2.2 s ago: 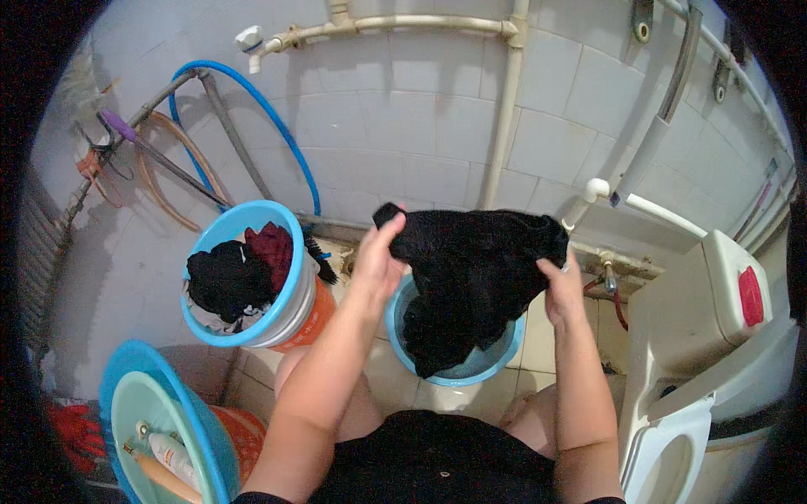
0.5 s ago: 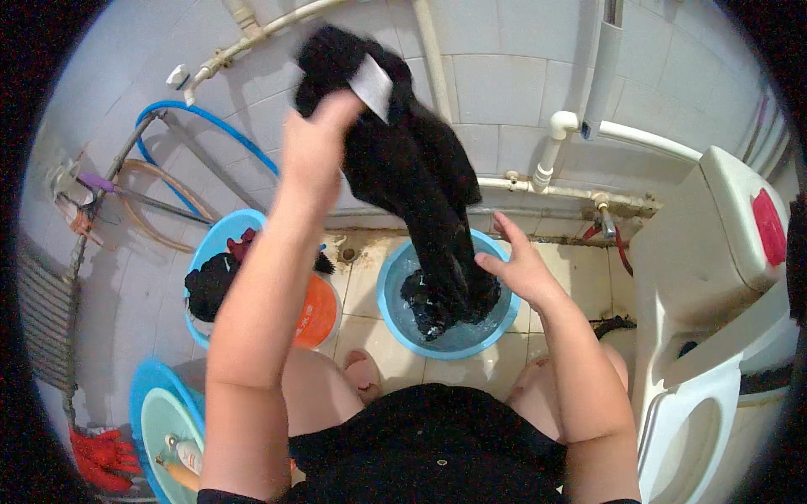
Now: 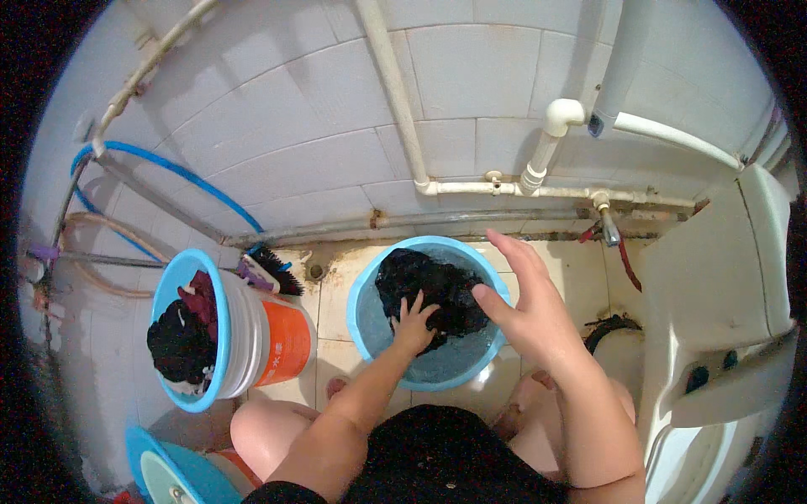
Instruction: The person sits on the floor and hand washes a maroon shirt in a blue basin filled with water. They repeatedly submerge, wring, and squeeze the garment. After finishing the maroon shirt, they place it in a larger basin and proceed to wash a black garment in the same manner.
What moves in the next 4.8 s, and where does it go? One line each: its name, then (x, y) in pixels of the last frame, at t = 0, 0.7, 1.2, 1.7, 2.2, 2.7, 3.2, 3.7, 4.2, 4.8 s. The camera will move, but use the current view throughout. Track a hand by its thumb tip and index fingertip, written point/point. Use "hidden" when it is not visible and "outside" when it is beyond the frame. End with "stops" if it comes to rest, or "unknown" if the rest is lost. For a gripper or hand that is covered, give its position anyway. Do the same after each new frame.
black garment: (429, 292) (431, 312) (375, 260) (298, 126) (448, 320) (415, 324) (422, 299) (463, 301) (428, 314) (424, 300)
left hand: (434, 333)/(437, 310) (415, 321)/(411, 301) (235, 146)/(260, 139) unknown
right hand: (484, 291)/(497, 235) (476, 313)/(479, 268) (476, 328)/(488, 260) (436, 295)/(442, 264) (465, 284)/(465, 239) (438, 294)/(433, 245) (438, 334)/(413, 301) (468, 343)/(456, 324) (474, 289)/(448, 269) (479, 244)/(454, 202)

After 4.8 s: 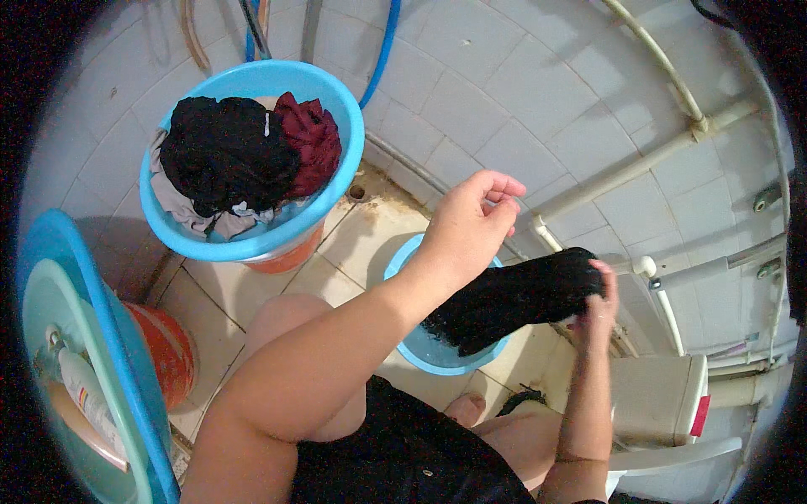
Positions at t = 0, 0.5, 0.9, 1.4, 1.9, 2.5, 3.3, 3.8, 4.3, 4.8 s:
black garment: (511, 300) (462, 337) (465, 334) (468, 330) (511, 302) (456, 317) (445, 354) (529, 307) (479, 306) (487, 321)
left hand: (513, 203)/(516, 193) (514, 205)/(517, 194) (514, 209)/(519, 198) (497, 211)/(502, 202) (488, 212)/(491, 205) (491, 226)/(493, 216) (496, 236)/(500, 229) (498, 211)/(501, 205) (500, 214)/(503, 208) (500, 231)/(506, 223)
right hand: (582, 295)/(589, 264) (467, 311)/(482, 274) (444, 316)/(454, 300) (487, 315)/(485, 301) (567, 298)/(583, 264) (453, 318)/(451, 287) (458, 323)/(455, 315) (593, 312)/(604, 265) (523, 302)/(517, 269) (442, 320)/(434, 295)

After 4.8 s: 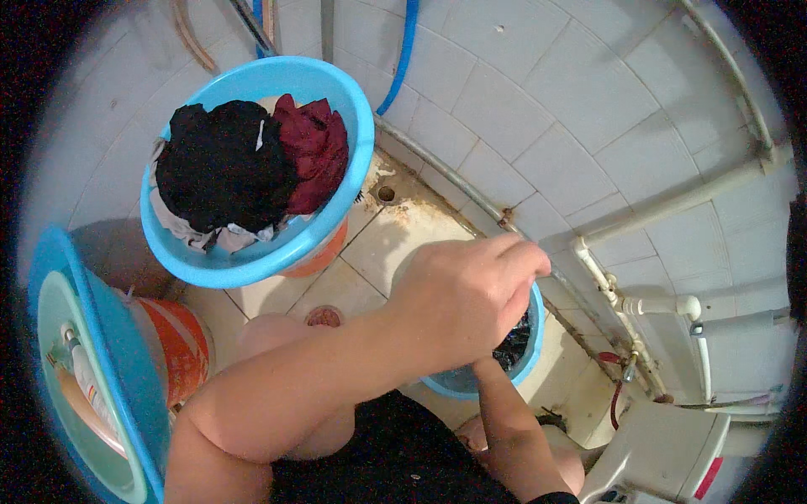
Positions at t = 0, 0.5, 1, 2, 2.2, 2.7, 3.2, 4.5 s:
black garment: (514, 343) (515, 340) (517, 335) (489, 329) (496, 320) (500, 324) (507, 330) (486, 309)
left hand: (524, 280)/(534, 269) (524, 304)/(534, 292) (526, 263)/(531, 254) (504, 258)/(510, 249) (497, 261)/(502, 253) (497, 292)/(504, 283) (498, 249)/(500, 245) (467, 326)/(479, 305)
right hand: (466, 337)/(462, 309) (465, 339)/(466, 324) (563, 331)/(569, 294) (484, 349)/(477, 310) (466, 352)/(468, 317) (465, 342)/(469, 329) (572, 341)/(574, 303) (461, 346)/(464, 326)

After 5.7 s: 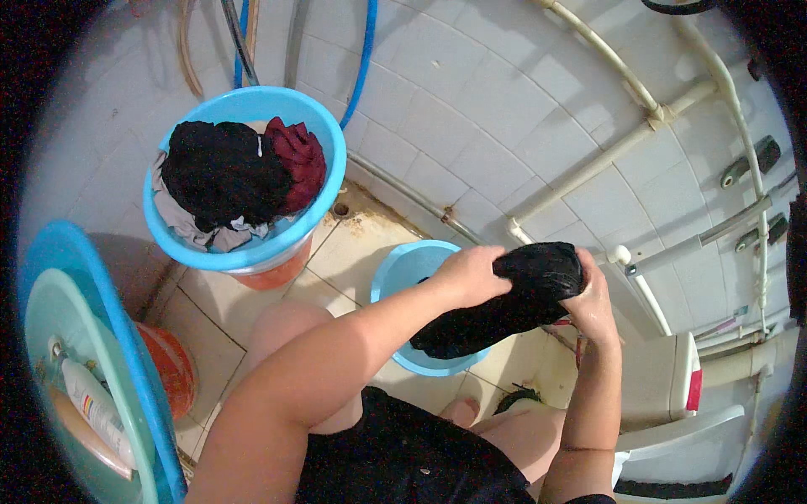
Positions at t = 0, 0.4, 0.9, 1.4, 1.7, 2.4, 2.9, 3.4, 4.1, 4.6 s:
black garment: (511, 300) (461, 299) (427, 308) (455, 315) (449, 315) (488, 300) (472, 298) (445, 311) (436, 340) (507, 302)
left hand: (505, 285)/(501, 260) (518, 276)/(516, 257) (460, 227)/(452, 183) (448, 247)/(449, 196) (442, 252)/(444, 203) (438, 248)/(434, 229) (433, 245)/(425, 233) (443, 257)/(440, 236) (446, 277)/(440, 261) (454, 258)/(449, 243)
right hand: (552, 292)/(559, 248) (480, 299)/(548, 239) (465, 288)/(452, 267) (414, 328)/(416, 310) (416, 333)/(423, 318) (548, 300)/(552, 259) (514, 288)/(535, 249) (427, 327)/(424, 299) (440, 317)/(432, 301) (572, 297)/(573, 251)

